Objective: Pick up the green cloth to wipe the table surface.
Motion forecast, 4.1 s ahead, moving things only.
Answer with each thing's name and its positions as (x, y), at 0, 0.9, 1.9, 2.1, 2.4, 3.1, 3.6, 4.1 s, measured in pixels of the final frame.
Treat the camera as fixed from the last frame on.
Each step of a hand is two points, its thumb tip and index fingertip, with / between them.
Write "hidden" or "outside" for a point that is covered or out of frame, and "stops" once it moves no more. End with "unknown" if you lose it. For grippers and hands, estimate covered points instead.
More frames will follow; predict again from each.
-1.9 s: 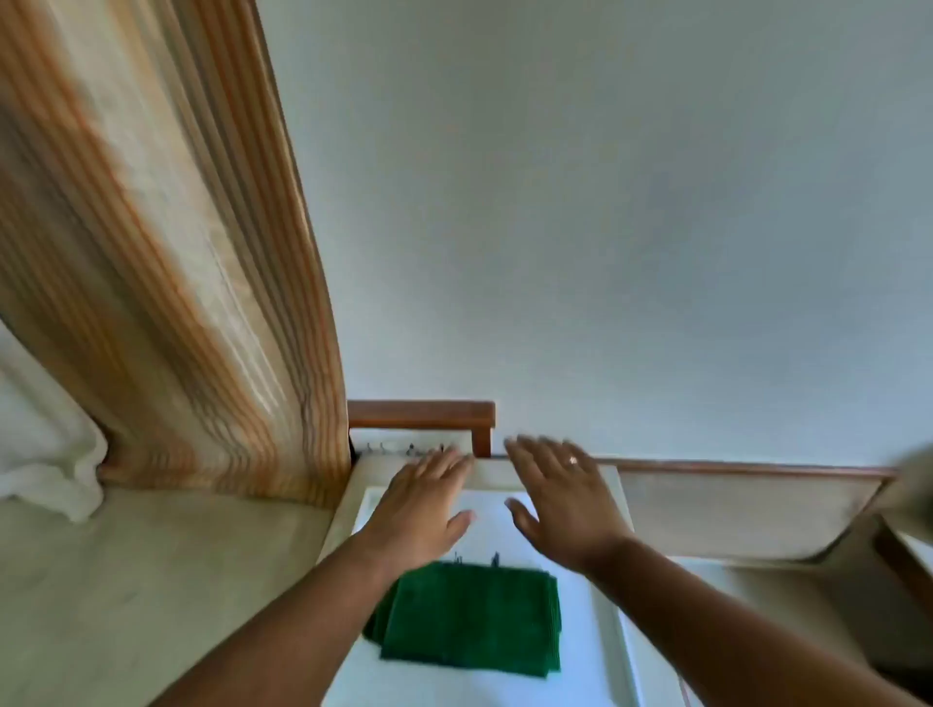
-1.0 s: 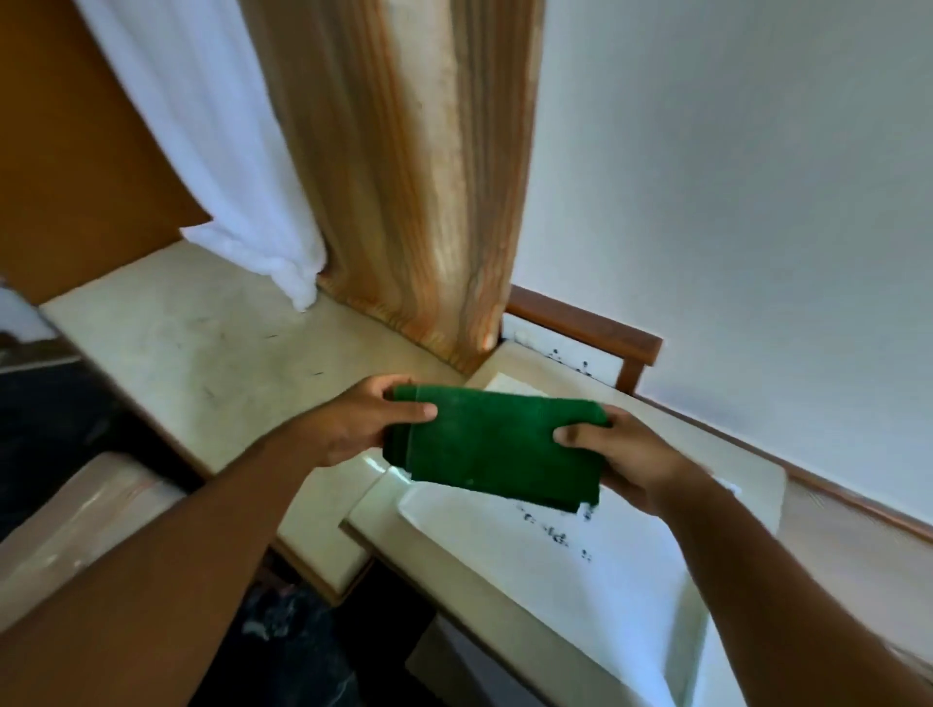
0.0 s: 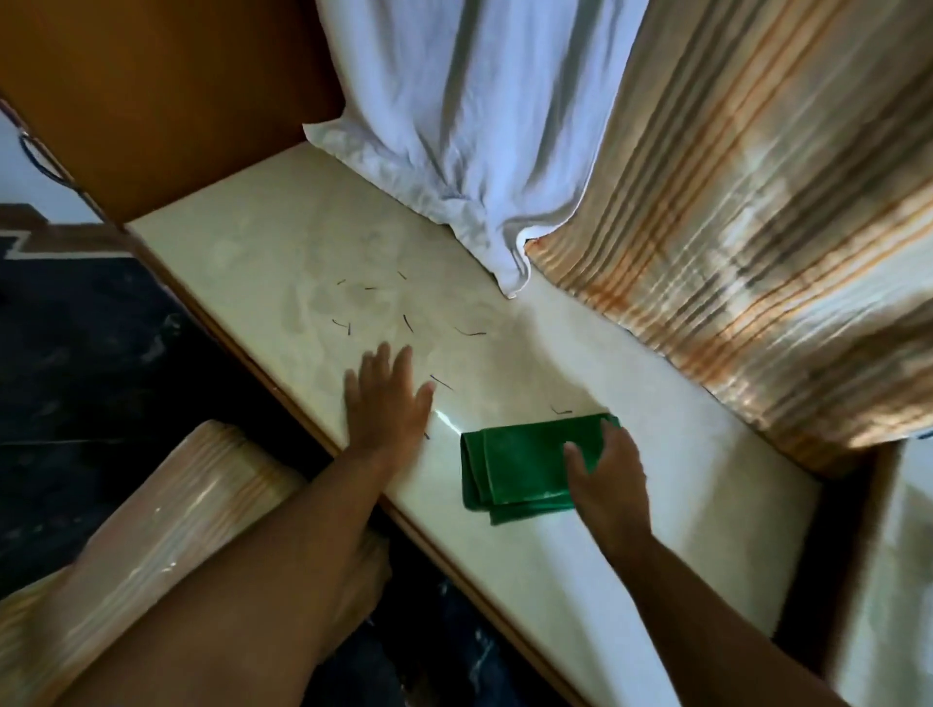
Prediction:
folded green cloth: (536, 465) (613, 406) (557, 370) (481, 364) (527, 396) (483, 356) (454, 377) (442, 434)
left hand: (427, 384)/(403, 350) (402, 377)/(373, 351) (401, 376)/(373, 351) (397, 373)/(369, 349) (344, 341)/(322, 314) (313, 283)/(290, 257) stops
right hand: (570, 443)/(596, 426) (593, 376)/(612, 344) (526, 354)/(527, 314) (451, 345)/(454, 305) (509, 397)/(494, 356) (477, 343)/(500, 305) (452, 359)/(479, 326) (435, 448)/(425, 399)

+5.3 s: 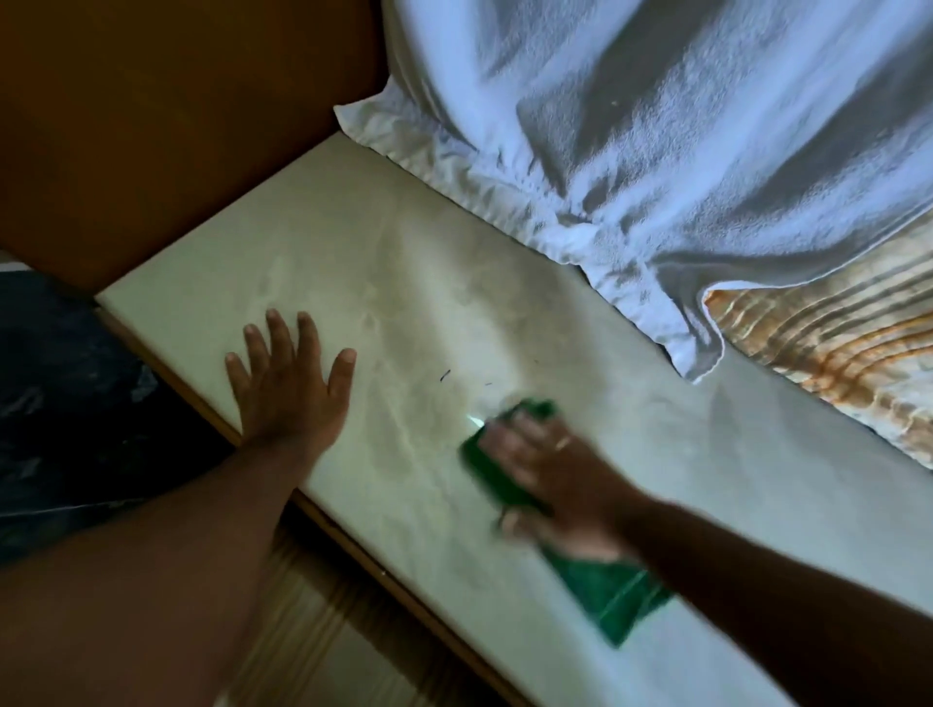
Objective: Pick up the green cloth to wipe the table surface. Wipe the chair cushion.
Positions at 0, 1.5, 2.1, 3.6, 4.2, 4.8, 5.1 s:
folded green cloth: (567, 522) (642, 530) outside outside outside (221, 674) outside
left hand: (346, 354)/(297, 318) (339, 351)/(301, 318) (518, 483)/(489, 425) outside outside outside outside
right hand: (497, 515)/(487, 433) (588, 482)/(586, 432) (637, 700)/(620, 604) outside/(277, 676) outside (184, 685)/(170, 643) outside

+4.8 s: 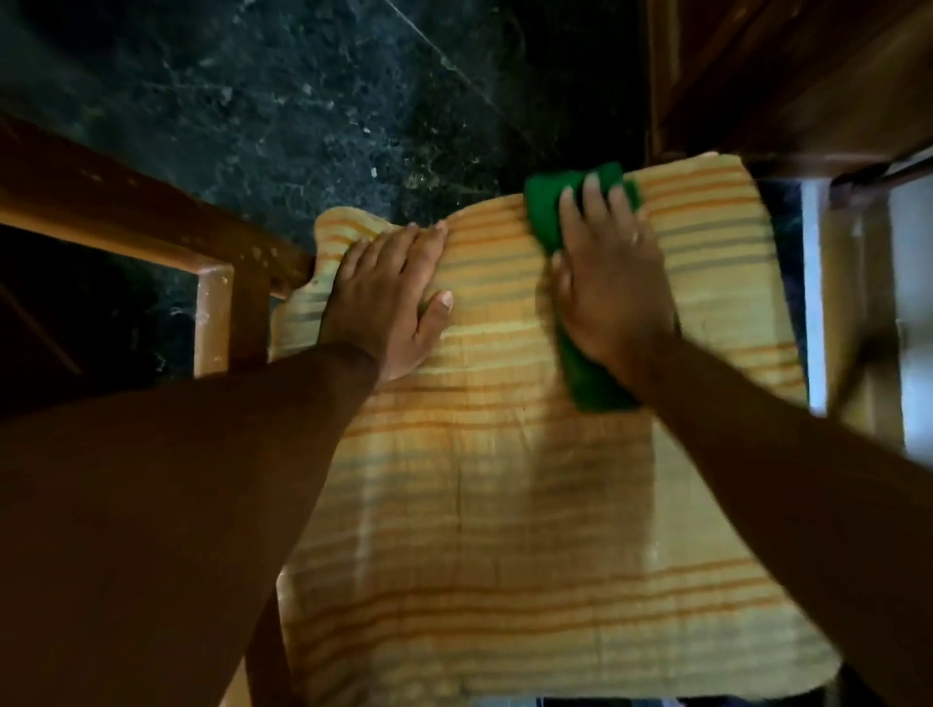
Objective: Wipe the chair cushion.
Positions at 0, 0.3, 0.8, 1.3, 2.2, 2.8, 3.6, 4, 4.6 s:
folded green cloth: (590, 289) (599, 571) (564, 550) (802, 414) (414, 487) (519, 373) (655, 298) (466, 603) (544, 599)
left hand: (441, 292)/(433, 225) (444, 295)/(432, 227) (445, 297)/(434, 226) (478, 300)/(463, 222) (461, 282)/(462, 217) (406, 477)/(331, 440) (435, 382)/(374, 317) (446, 313)/(432, 245) (448, 314)/(434, 249)
right hand: (559, 254)/(575, 196) (579, 609)/(513, 561) (530, 548)/(508, 484) (795, 343)/(814, 305) (352, 547)/(329, 494) (456, 418)/(431, 365) (587, 311)/(588, 249) (438, 653)/(386, 608) (492, 655)/(461, 584)

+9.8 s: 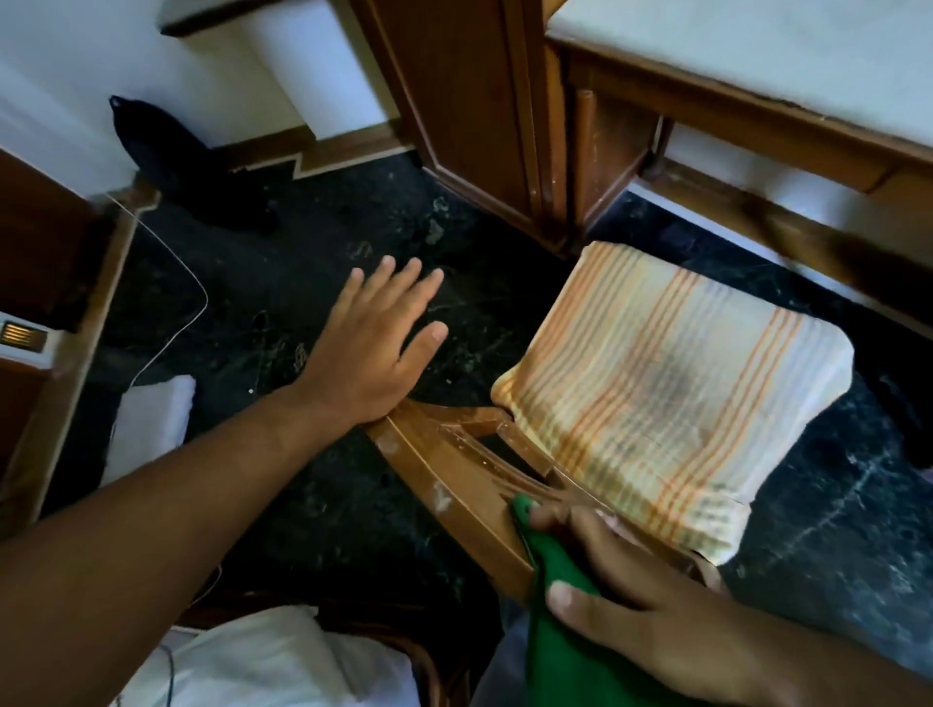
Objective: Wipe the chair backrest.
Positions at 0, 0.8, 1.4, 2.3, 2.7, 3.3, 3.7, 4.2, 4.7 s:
folded green cloth: hidden hidden hidden (407, 472) (365, 410) (357, 430) (354, 414) (407, 499) (396, 462)

